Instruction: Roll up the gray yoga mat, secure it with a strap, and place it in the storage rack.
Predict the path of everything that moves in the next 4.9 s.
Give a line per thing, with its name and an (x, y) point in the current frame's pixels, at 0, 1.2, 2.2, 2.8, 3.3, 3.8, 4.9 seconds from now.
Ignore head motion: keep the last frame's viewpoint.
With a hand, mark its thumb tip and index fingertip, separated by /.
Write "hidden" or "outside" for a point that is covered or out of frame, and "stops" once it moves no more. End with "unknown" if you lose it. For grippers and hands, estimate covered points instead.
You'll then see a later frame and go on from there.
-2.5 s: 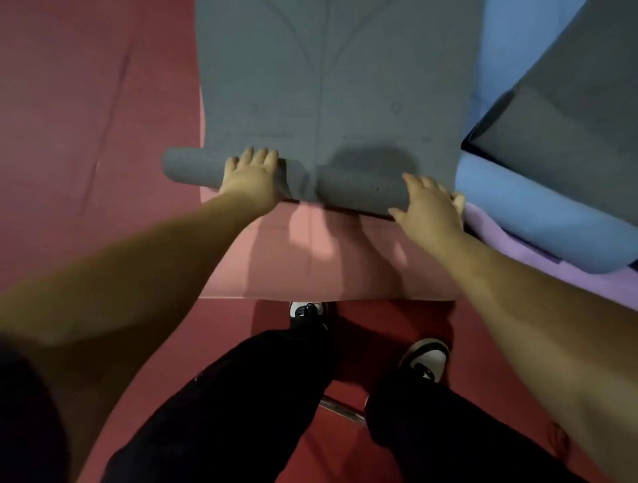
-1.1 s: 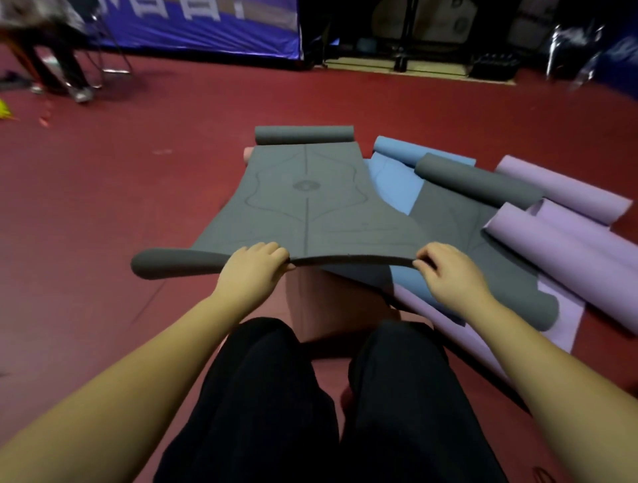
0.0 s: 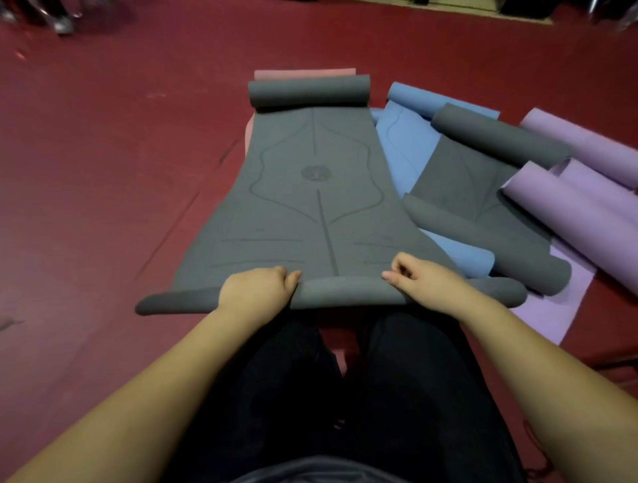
left hand: (297, 268)/(277, 278) (301, 292)/(269, 299) (285, 267)/(267, 280) (298, 268)/(277, 280) (291, 307)/(267, 281) (265, 270)/(252, 285) (249, 282)/(237, 282)
right hand: (383, 273)/(402, 281) (389, 286)/(407, 301) (380, 275)/(403, 289) (373, 273)/(398, 282) (381, 263)/(410, 279) (404, 273)/(421, 292) (402, 271)/(427, 281)

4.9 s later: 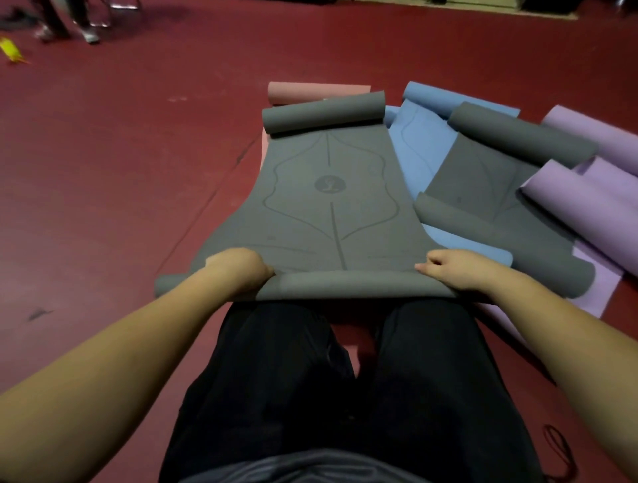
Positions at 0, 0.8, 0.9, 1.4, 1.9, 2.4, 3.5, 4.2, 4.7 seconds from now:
left hand: (266, 273)/(254, 273) (282, 261)/(259, 280) (284, 254)/(262, 276) (273, 247)/(265, 243) (275, 244)/(263, 251) (282, 239)/(269, 259) (282, 239)/(270, 250) (296, 233)/(283, 251) (292, 241)/(281, 248)
right hand: (416, 265)/(441, 275) (417, 248)/(444, 272) (425, 255)/(450, 280) (421, 247)/(432, 265) (406, 253)/(414, 263) (405, 240)/(427, 258) (399, 252)/(410, 260) (407, 255)/(429, 269) (404, 248)/(417, 262)

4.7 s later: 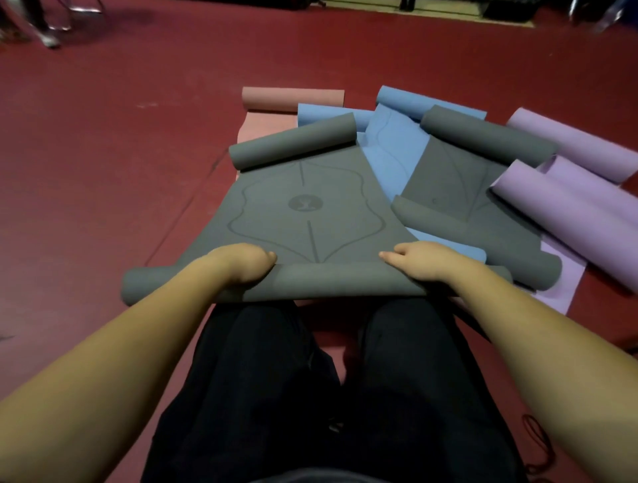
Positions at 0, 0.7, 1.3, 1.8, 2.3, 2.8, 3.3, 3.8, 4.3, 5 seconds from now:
left hand: (268, 251)/(258, 258) (282, 254)/(260, 278) (267, 245)/(263, 244) (277, 250)/(256, 274) (290, 244)/(265, 266) (289, 246)/(270, 254) (292, 237)/(267, 255) (292, 244)/(274, 263) (291, 235)/(269, 252) (284, 233)/(260, 253)
right hand: (381, 253)/(395, 266) (378, 237)/(394, 261) (381, 241)/(396, 256) (372, 251)/(384, 256) (381, 226)/(393, 254) (370, 246)/(392, 260) (374, 236)/(394, 249) (378, 237)/(396, 254) (367, 256)/(389, 264) (367, 235)/(388, 249)

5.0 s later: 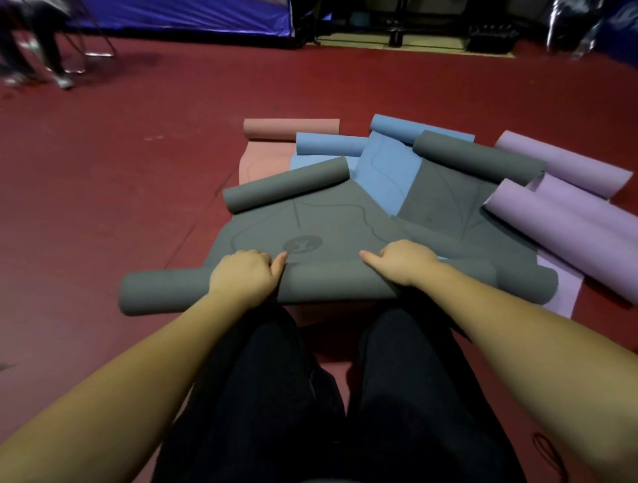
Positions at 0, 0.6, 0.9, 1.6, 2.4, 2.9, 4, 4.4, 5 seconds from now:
left hand: (284, 252)/(262, 272) (288, 260)/(273, 266) (286, 254)/(273, 262) (285, 252)/(269, 271) (291, 260)/(275, 265) (271, 247)/(261, 248) (293, 252)/(270, 261) (292, 255)/(278, 263) (286, 253)/(264, 274)
right hand: (363, 251)/(384, 265) (365, 260)/(385, 270) (358, 267)/(383, 275) (356, 245)/(377, 254) (355, 253)/(379, 267) (347, 263)/(372, 268) (354, 243)/(372, 262) (347, 265)/(371, 265) (343, 240)/(367, 253)

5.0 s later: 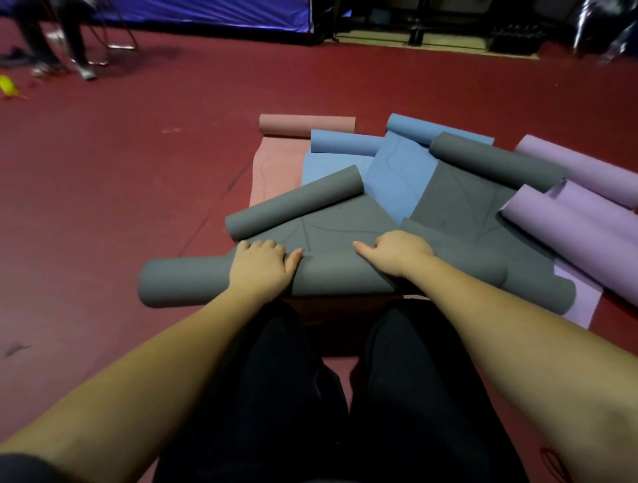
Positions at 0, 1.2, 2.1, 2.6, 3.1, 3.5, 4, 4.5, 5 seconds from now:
gray yoga mat: (317, 255) (316, 261) (318, 272) (316, 274) (318, 273) (319, 271) (322, 278) (325, 276) (333, 269)
left hand: (298, 251)/(275, 271) (297, 239)/(287, 251) (312, 244)/(289, 261) (311, 251)/(294, 252) (303, 233)/(288, 251) (300, 310)/(298, 251) (302, 306)/(306, 253) (304, 307)/(307, 252) (307, 295)/(316, 246)
right hand: (357, 241)/(379, 255) (360, 261)/(382, 269) (365, 247)/(383, 256) (359, 263)/(381, 270) (354, 253)/(381, 269) (352, 242)/(370, 260) (354, 246)/(367, 254) (350, 238)/(360, 248) (360, 300)/(354, 241)

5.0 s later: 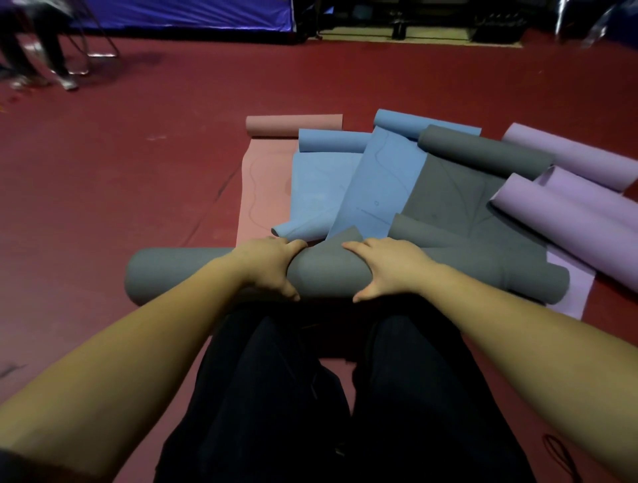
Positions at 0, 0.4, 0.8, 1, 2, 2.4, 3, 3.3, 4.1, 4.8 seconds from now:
gray yoga mat: (323, 271) (321, 292) (312, 290) (315, 288) (315, 277) (317, 276) (311, 292) (308, 286) (310, 279) (308, 278)
left hand: (298, 299)/(305, 248) (293, 314)/(302, 269) (298, 326)/(291, 251) (293, 329)/(292, 260) (286, 315)/(286, 251) (295, 304)/(301, 243) (297, 312)/(303, 274) (293, 298)/(305, 278) (302, 291)/(285, 254) (292, 310)/(300, 241)
right hand: (352, 301)/(343, 241) (361, 310)/(343, 266) (353, 292)/(344, 277) (354, 290)/(345, 280) (360, 300)/(347, 248) (379, 297)/(357, 249) (380, 299)/(357, 261) (368, 292)/(353, 252) (353, 303)/(343, 248) (374, 291)/(359, 257)

